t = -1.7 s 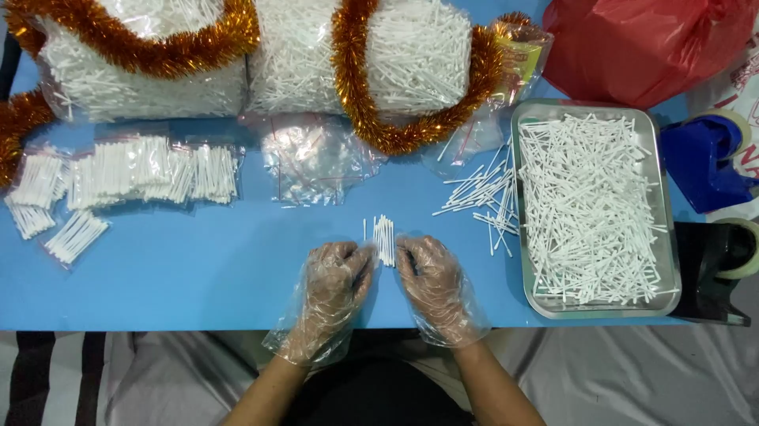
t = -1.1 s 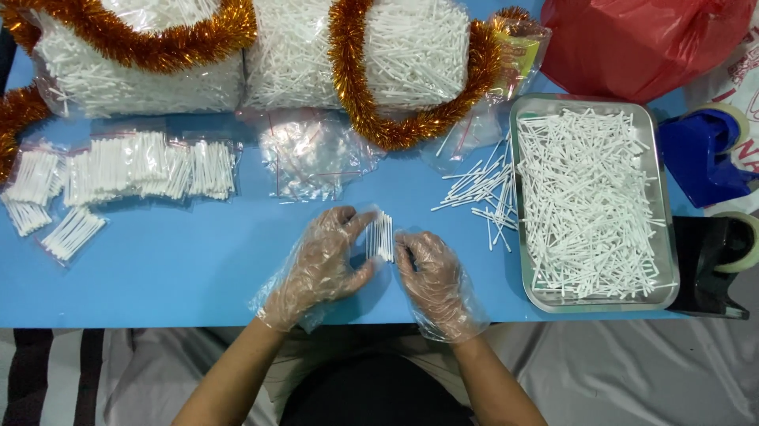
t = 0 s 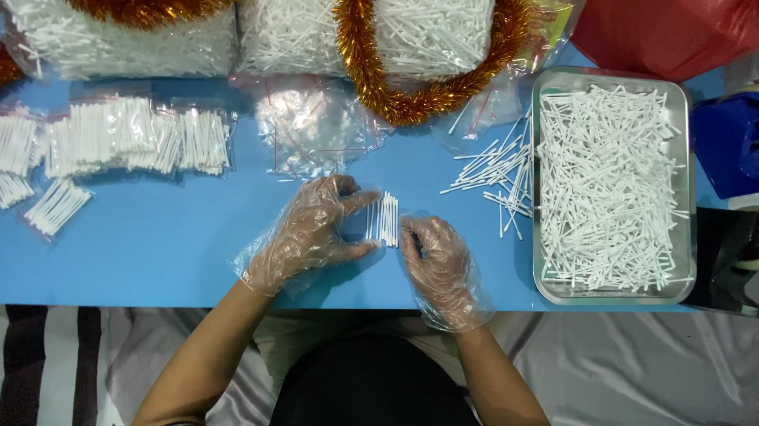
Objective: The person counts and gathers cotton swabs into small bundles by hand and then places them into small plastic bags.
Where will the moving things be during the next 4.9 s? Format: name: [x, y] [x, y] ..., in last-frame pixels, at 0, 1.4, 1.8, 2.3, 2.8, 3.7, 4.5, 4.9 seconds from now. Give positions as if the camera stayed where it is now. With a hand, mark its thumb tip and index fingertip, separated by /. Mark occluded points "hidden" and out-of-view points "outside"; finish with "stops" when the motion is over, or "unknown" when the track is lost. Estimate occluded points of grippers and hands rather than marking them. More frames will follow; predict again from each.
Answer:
left hand: [373, 249]/[375, 197] [374, 253]/[377, 203] [376, 255]/[379, 203] [382, 254]/[384, 201] [375, 252]/[369, 198] [380, 261]/[384, 236] [358, 253]/[347, 228] [369, 258]/[356, 231]
right hand: [402, 226]/[400, 226] [402, 228]/[401, 226] [400, 228]/[401, 224] [404, 228]/[403, 226] [405, 228]/[404, 226] [401, 236]/[399, 224] [406, 232]/[406, 227] [382, 233]/[381, 223]

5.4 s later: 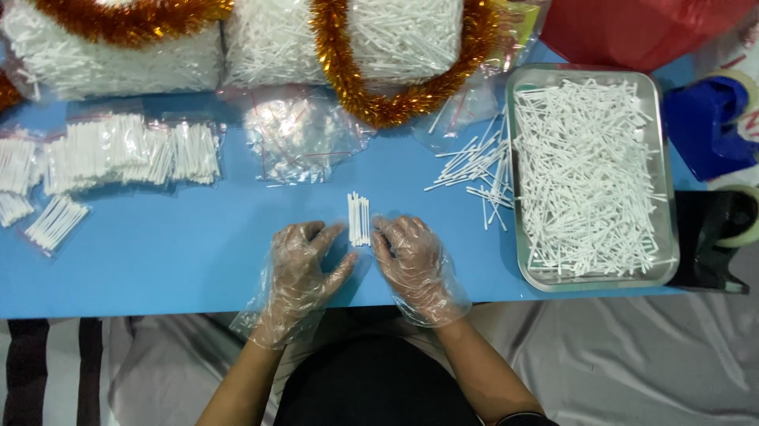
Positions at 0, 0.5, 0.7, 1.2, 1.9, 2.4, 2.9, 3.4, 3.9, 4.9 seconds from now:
small bunch of cotton swabs: hidden hidden hidden hidden [483, 167] [452, 203] [435, 194] [425, 204] [419, 205] [396, 195]
left hand: [356, 254]/[342, 229] [379, 248]/[370, 226] [426, 216]/[412, 203] [455, 167]/[448, 168] [474, 175]/[465, 197] [452, 209]/[437, 238] [434, 208]/[421, 239] [428, 219]/[419, 248] [422, 218]/[418, 250] [411, 209]/[413, 237]
right hand: [372, 231]/[371, 223] [441, 236]/[437, 230] [463, 231]/[460, 224] [467, 232]/[470, 235] [487, 227]/[488, 215] [462, 198]/[452, 181] [463, 202]/[470, 162] [433, 205]/[435, 194] [426, 202]/[429, 204] [414, 201]/[412, 210]

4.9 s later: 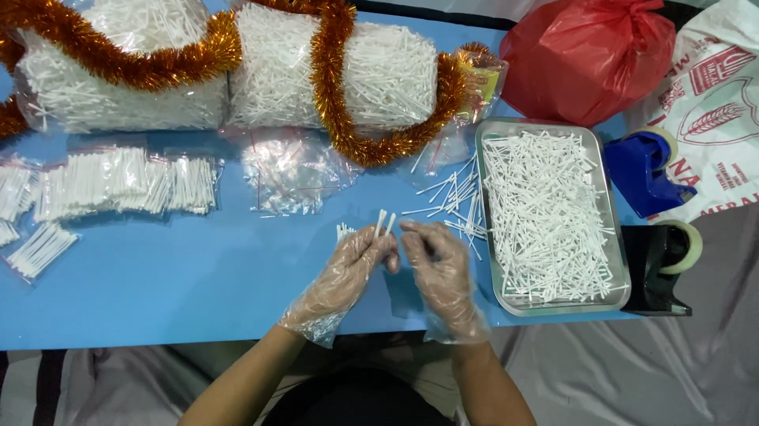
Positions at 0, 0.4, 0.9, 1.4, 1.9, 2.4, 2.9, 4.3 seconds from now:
row of white cotton swabs: [346, 235] [346, 235] [346, 235] [341, 249] hidden hidden hidden [345, 258]
small bunch of cotton swabs: [384, 226] [393, 236] [365, 247] hidden hidden hidden hidden hidden
left hand: [397, 238]/[399, 264] [397, 253]/[393, 282] [335, 270]/[321, 253] [351, 276]/[332, 252] [377, 247]/[373, 230] [403, 200]/[407, 208] [410, 194]/[407, 196] [435, 206]/[428, 220]
right hand: [401, 231]/[398, 239] [375, 233]/[388, 256] [358, 240]/[364, 251] [356, 252]/[353, 251] [423, 257]/[424, 248] [445, 265]/[440, 260] stops

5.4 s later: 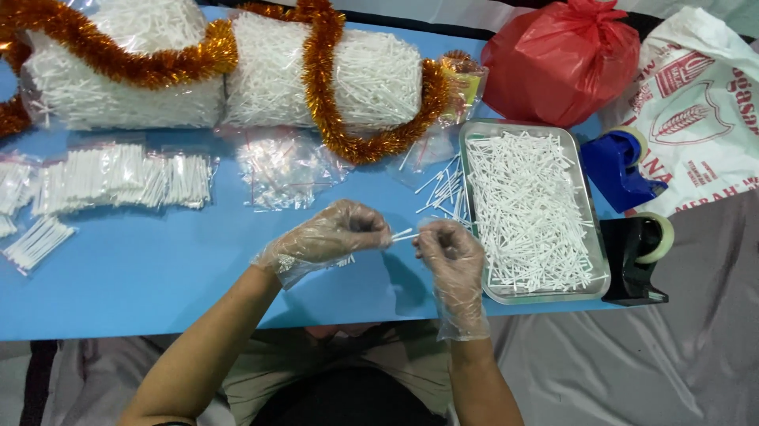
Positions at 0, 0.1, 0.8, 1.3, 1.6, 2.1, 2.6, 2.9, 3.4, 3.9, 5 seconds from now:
pair of cotton swabs: [402, 235] [397, 231] [374, 234] [367, 249] [343, 241] hidden hidden hidden hidden hidden hidden
single white cotton swab: hidden hidden hidden hidden hidden hidden hidden [438, 185] [427, 184] [347, 234] hidden
left hand: [394, 240]/[393, 247] [389, 232]/[387, 236] [383, 241]/[379, 241] [317, 246]/[316, 239] [319, 254]/[316, 243] [317, 248]/[318, 232] stops
right hand: [419, 232]/[422, 229] [426, 231]/[431, 232] [372, 254]/[379, 256] [365, 265]/[370, 280] [343, 250]/[352, 266] [368, 243]/[365, 235] [467, 189]/[476, 196] [464, 195]/[474, 210] [426, 195]/[422, 204] [347, 240]/[348, 243] [424, 205]/[426, 207]

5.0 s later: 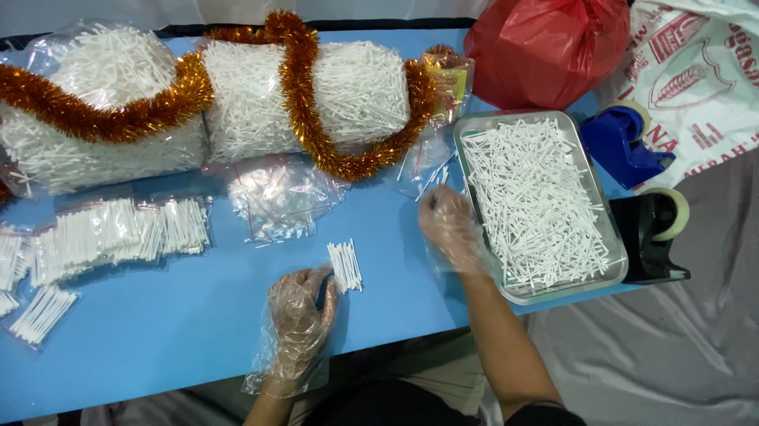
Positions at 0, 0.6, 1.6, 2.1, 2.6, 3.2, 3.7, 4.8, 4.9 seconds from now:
single white cotton swab: [422, 192] [353, 259] [360, 262] [360, 262] [360, 262] hidden hidden hidden hidden
single white cotton swab: hidden [400, 165] [400, 165] [402, 168] [404, 197] [354, 261] hidden hidden hidden
left hand: [329, 279]/[327, 264] [329, 279]/[324, 274] [356, 292]/[328, 258] [355, 289]/[325, 261] [352, 287]/[326, 263] [352, 296]/[324, 266] [335, 284]/[311, 262] [333, 218]/[291, 169] [342, 205]/[306, 147]
right hand: [427, 212]/[429, 213] [364, 257]/[361, 253] [379, 225]/[382, 220] [412, 176]/[417, 178] [414, 215]/[414, 226] [354, 275]/[360, 279] [364, 257]/[366, 252] [331, 184]/[330, 189] [334, 182]/[333, 189]

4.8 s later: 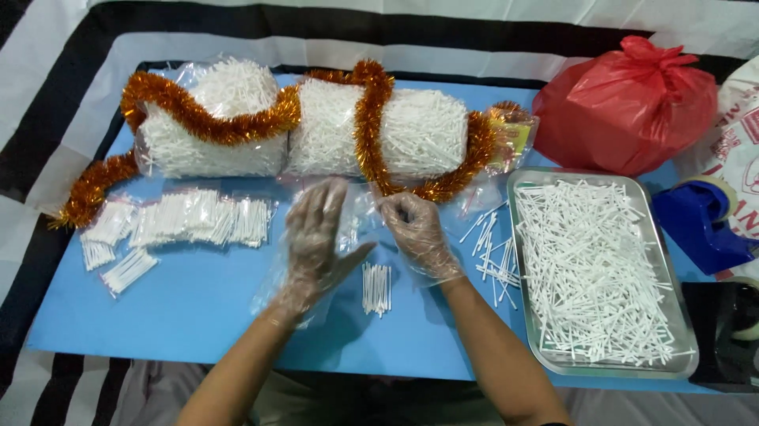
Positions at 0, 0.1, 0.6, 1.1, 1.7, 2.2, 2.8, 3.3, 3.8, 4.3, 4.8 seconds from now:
small clear zip bag: [363, 213] [366, 210] [367, 209] [365, 211] [367, 215] [370, 215] [361, 220] [364, 215] [364, 220] [367, 224] [386, 236]
small bundle of white cotton swabs: hidden hidden hidden hidden hidden hidden hidden hidden [380, 275] [396, 267] [402, 247]
left hand: [374, 236]/[347, 184] [385, 227]/[363, 168] [386, 219]/[361, 170] [386, 219]/[368, 173] [383, 226]/[378, 187] [387, 226]/[375, 192] [379, 228]/[376, 193] [374, 223]/[367, 185] [379, 231]/[373, 192] [384, 229]/[377, 194] [405, 243]/[400, 211]
right hand: [379, 206]/[377, 210] [382, 204]/[380, 211] [383, 203]/[382, 214] [381, 202]/[376, 215] [378, 201]/[375, 200] [387, 196]/[384, 201] [368, 211]/[365, 211] [378, 285]/[392, 297] [384, 289]/[390, 302] [394, 277]/[399, 294] [401, 249]/[402, 270]

